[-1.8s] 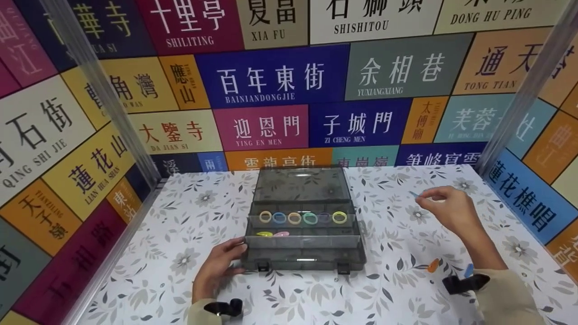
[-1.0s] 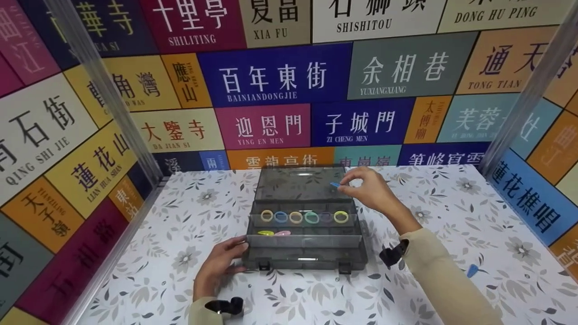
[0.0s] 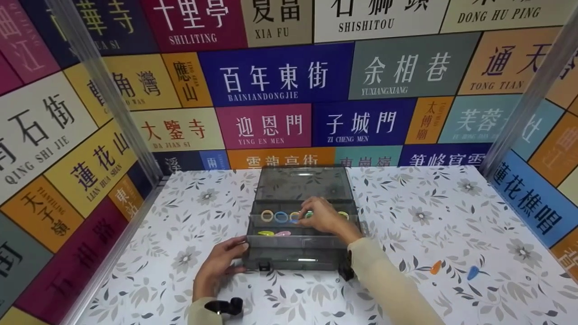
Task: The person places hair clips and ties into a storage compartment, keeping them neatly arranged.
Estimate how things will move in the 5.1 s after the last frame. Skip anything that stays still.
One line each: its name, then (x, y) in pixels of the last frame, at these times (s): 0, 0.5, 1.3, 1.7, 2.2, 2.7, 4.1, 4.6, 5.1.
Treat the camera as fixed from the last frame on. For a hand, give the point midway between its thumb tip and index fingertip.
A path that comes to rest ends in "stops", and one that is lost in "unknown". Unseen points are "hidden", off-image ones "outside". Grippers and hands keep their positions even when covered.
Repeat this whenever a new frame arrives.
blue hair clip: (296, 221) (292, 229) (295, 234) (300, 234) stops
right hand: (305, 219) (302, 226) (302, 227) (309, 219) (339, 223) (396, 227) (476, 265) stops

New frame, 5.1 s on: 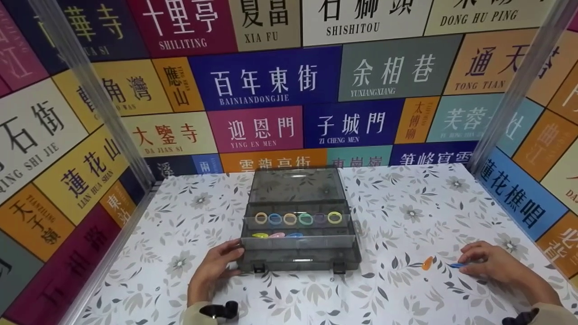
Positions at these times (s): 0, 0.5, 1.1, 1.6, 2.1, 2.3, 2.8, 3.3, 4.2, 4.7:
blue hair clip: (458, 265) (460, 262) (457, 262) (452, 260) (431, 236) (420, 229) (390, 218) (358, 213) (312, 221) (310, 229)
right hand: (464, 262) (464, 256) (465, 258) (460, 256) (437, 233) (427, 227) (396, 215) (366, 210) (323, 218) (319, 226)

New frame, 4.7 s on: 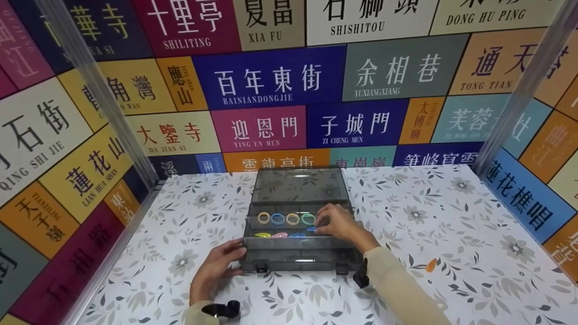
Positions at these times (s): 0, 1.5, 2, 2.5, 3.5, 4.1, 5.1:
right hand: (321, 226) (365, 224) (407, 236) (430, 248) (436, 260) (430, 259) (430, 259)

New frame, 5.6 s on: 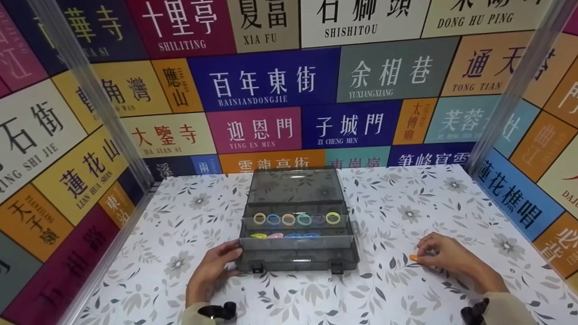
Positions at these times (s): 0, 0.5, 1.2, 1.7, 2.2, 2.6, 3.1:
orange hair clip: (415, 257) (400, 240) (362, 223) (336, 218) (326, 224) (325, 230) (325, 233)
right hand: (422, 255) (407, 237) (369, 221) (345, 216) (334, 221) (332, 226) (332, 229)

